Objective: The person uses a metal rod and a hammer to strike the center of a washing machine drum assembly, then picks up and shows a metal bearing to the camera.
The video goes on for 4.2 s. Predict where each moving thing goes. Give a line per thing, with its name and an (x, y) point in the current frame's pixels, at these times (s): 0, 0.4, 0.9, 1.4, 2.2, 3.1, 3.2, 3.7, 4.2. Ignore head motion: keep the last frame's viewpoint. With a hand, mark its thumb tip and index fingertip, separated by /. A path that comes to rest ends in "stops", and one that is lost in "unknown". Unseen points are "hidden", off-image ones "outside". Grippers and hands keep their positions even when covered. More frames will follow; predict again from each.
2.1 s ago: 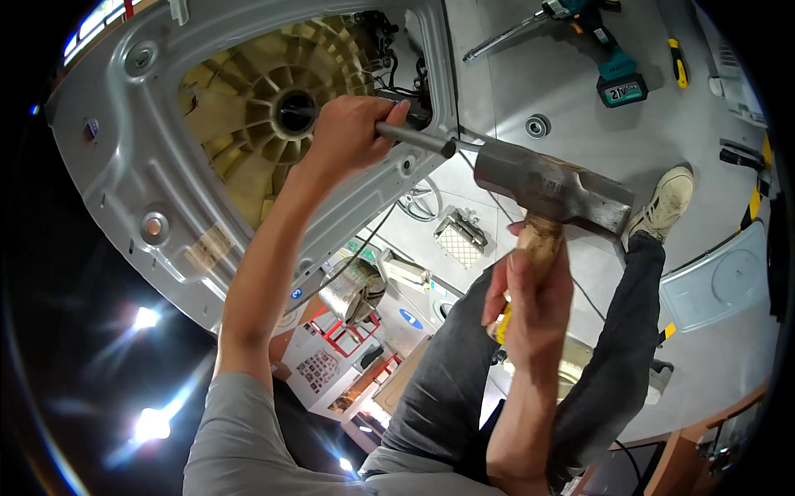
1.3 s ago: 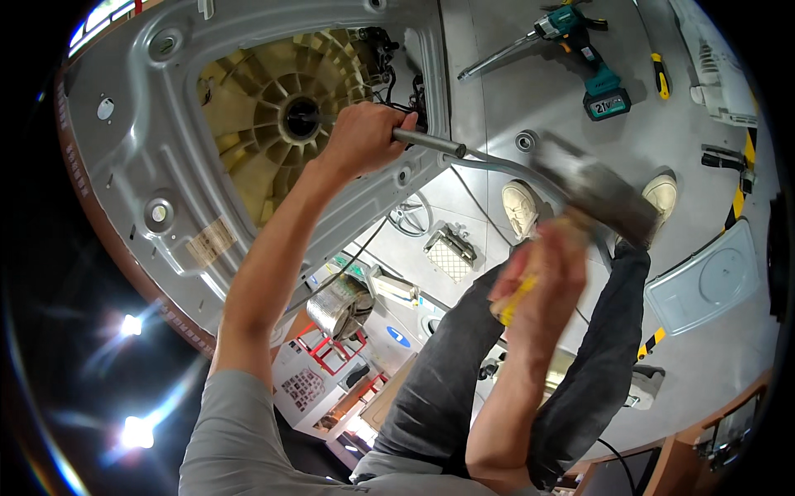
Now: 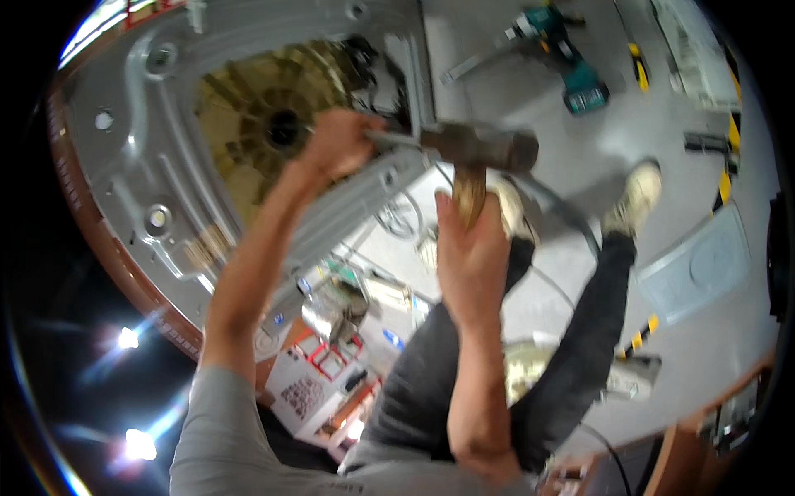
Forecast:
long metal rod: (360, 135) (352, 128) (356, 138) (359, 132) (363, 151) (352, 133) (336, 136) (327, 140) (360, 135)
wooden-handled sledge hammer: (470, 186) (695, 332) (624, 270) (473, 183) (551, 227) (486, 174) (532, 182) (511, 189) (605, 208)
left hand: (384, 134)/(368, 148) (379, 117)/(364, 130) (383, 127)/(365, 141) (382, 128)/(371, 138) (387, 136)/(365, 153) (371, 118)/(353, 134) (355, 119)/(338, 137) (348, 127)/(335, 144) (377, 120)/(360, 138)
right hand: (443, 209)/(459, 207) (706, 321)/(673, 320) (641, 276)/(613, 258) (451, 194)/(460, 207) (549, 227)/(534, 236) (512, 172)/(495, 189) (522, 184)/(510, 198) (497, 204)/(495, 213) (626, 210)/(596, 190)

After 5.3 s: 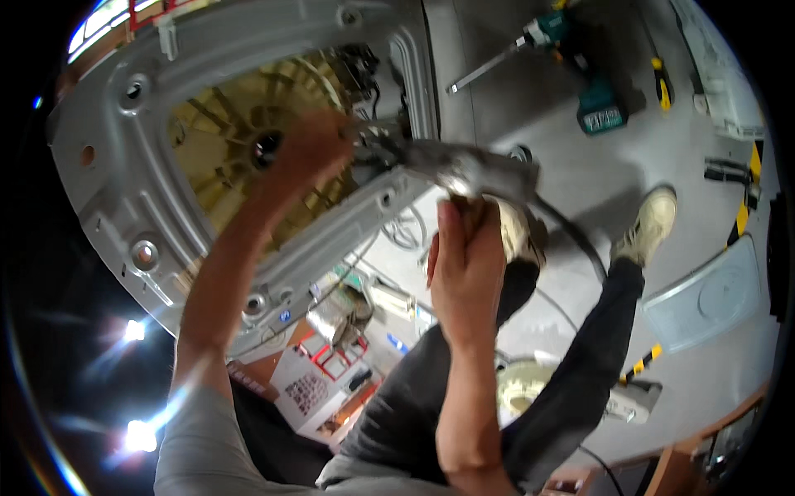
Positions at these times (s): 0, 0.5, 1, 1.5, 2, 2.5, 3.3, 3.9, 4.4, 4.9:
long metal rod: (333, 146) (342, 161) (354, 171) (360, 178) (360, 170) (358, 172) (360, 174) (366, 172) (367, 172) (360, 171)
wooden-handled sledge hammer: (467, 206) (473, 216) (573, 280) (548, 282) (545, 284) (541, 286) (575, 309) (592, 331) (558, 304) (561, 287)
left hand: (346, 136)/(348, 139) (351, 163)/(349, 164) (378, 166)/(362, 177) (383, 171)/(360, 182) (383, 158)/(358, 173) (382, 161)/(357, 174) (376, 169)/(363, 174) (380, 167)/(370, 168) (384, 168)/(371, 173) (384, 158)/(362, 172)
right hand: (453, 215)/(467, 213) (474, 217)/(487, 213) (584, 267)/(561, 278) (557, 274)/(539, 281) (547, 276)/(533, 282) (544, 279)/(531, 284) (594, 305)/(566, 298) (616, 329)/(590, 323) (566, 295)/(551, 302) (567, 278)/(553, 288)

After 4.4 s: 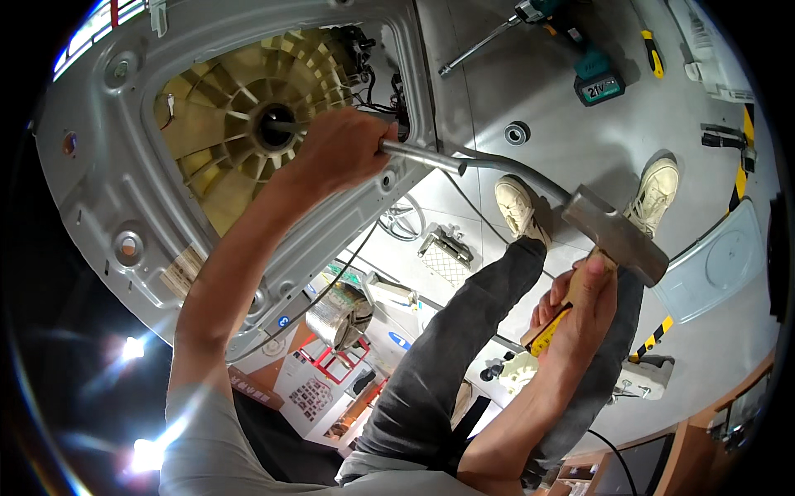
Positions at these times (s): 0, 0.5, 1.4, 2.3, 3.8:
long metal rod: (369, 143) (362, 140) (362, 142) (354, 157) outside
wooden-handled sledge hammer: (593, 267) (589, 252) (666, 242) (593, 249) hidden
left hand: (388, 137)/(374, 144) (388, 125)/(364, 142) (383, 124)/(363, 141) (371, 153)/(366, 161) outside
right hand: (602, 254)/(583, 267) (595, 240)/(579, 254) (689, 233)/(650, 237) (584, 236)/(571, 250) unknown

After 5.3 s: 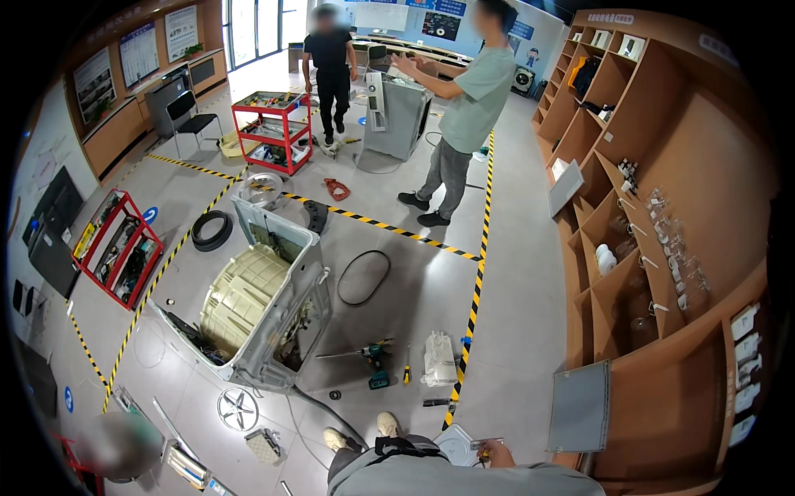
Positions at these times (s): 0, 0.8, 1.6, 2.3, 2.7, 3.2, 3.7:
long metal rod: hidden (292, 482) outside outside outside (196, 488) (160, 450)
wooden-handled sledge hammer: (484, 449) (487, 429) (496, 412) (428, 417) (374, 426) (309, 433) (259, 483)
left hand: (299, 494)/outside (296, 476)/(299, 483) outside outside (232, 491)/outside (195, 473)/(195, 478) (169, 444)/(165, 447)
right hand: (481, 445)/(481, 448) (481, 427)/(482, 434) (486, 410)/(493, 417) (423, 420)/(434, 421) (369, 434)/(374, 435) (301, 439)/(307, 449) (253, 479)/(256, 493)

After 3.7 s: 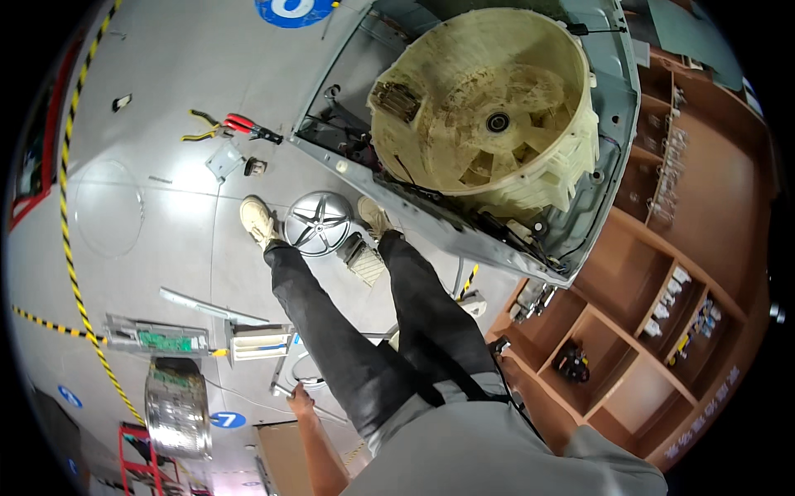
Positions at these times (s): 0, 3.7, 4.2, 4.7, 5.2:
long metal rod: (308, 404) (209, 294) (152, 309) (297, 77) (368, 72)
wooden-handled sledge hammer: (501, 352) hidden (453, 384) (380, 397) (299, 440)
left hand: (303, 382)/(307, 392) (223, 252)/(220, 289) (167, 275)/(161, 311) (347, 85)/(326, 86) (388, 98)/(386, 94)

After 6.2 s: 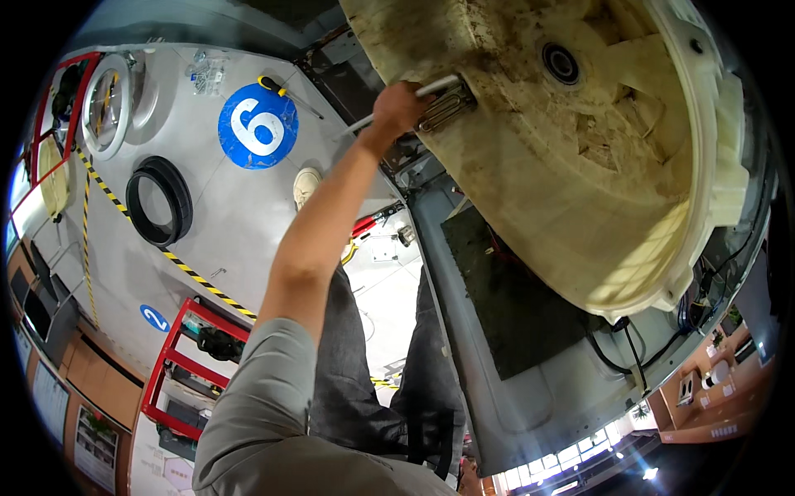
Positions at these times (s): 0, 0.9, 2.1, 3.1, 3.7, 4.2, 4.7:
long metal rod: (395, 104) (255, 389) (279, 334) (345, 407) (325, 412) (367, 423) (500, 379)
wooden-handled sledge hammer: hidden (566, 389) (552, 406) (538, 412) (517, 428) (523, 411) (526, 409)
small black seal ring: (408, 131) (294, 293) (299, 282) (249, 207) stops
left hand: (428, 99)/(421, 96) (266, 378)/(274, 358) (292, 328)/(288, 321) (350, 391)/(350, 392) (333, 406)/(335, 407) (387, 403)/(382, 408) (531, 356)/(513, 367)
right hand: (459, 455)/(455, 463) (558, 393)/(560, 401) (542, 412)/(545, 415) (533, 409)/(534, 418) (513, 425)/(510, 431) (522, 407)/(516, 413) (525, 402)/(521, 405)

